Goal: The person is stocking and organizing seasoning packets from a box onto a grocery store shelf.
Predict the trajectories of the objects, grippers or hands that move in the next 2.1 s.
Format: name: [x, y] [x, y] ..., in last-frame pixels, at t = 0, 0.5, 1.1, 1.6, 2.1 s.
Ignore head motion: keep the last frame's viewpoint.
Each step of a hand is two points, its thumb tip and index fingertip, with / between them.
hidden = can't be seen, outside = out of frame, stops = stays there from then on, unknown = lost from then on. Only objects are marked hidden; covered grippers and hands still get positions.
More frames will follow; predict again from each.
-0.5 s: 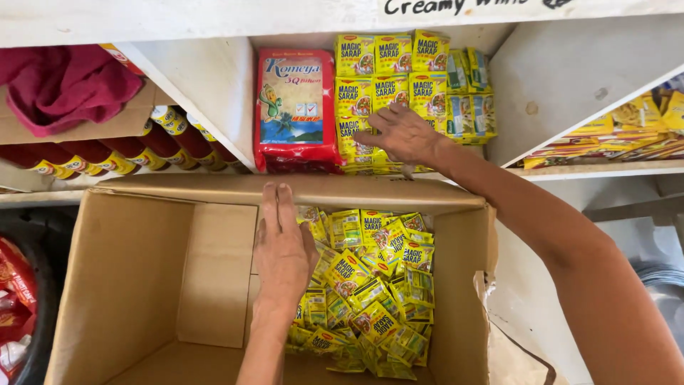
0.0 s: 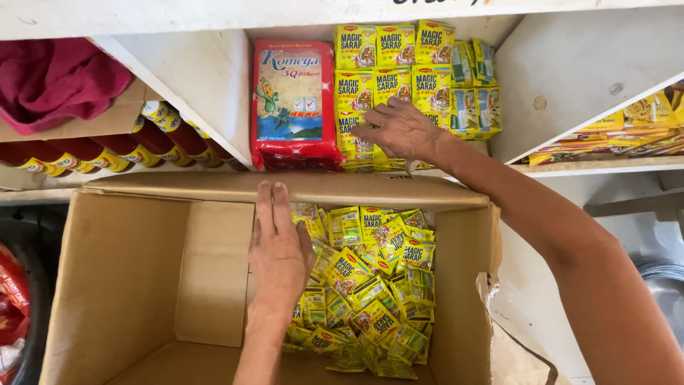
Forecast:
folded stack of yellow Magic Sarap packets: [369, 134] [370, 134] [370, 134] [373, 149] [373, 149]
left hand: [299, 227]/[276, 183] [299, 226]/[275, 185] [298, 225]/[275, 182] [293, 226]/[269, 180] [262, 219]/[259, 194]
right hand: [380, 142]/[356, 131] [360, 154]/[359, 128] [361, 151]/[367, 125] [360, 218]/[363, 209] [317, 245]/[305, 227]

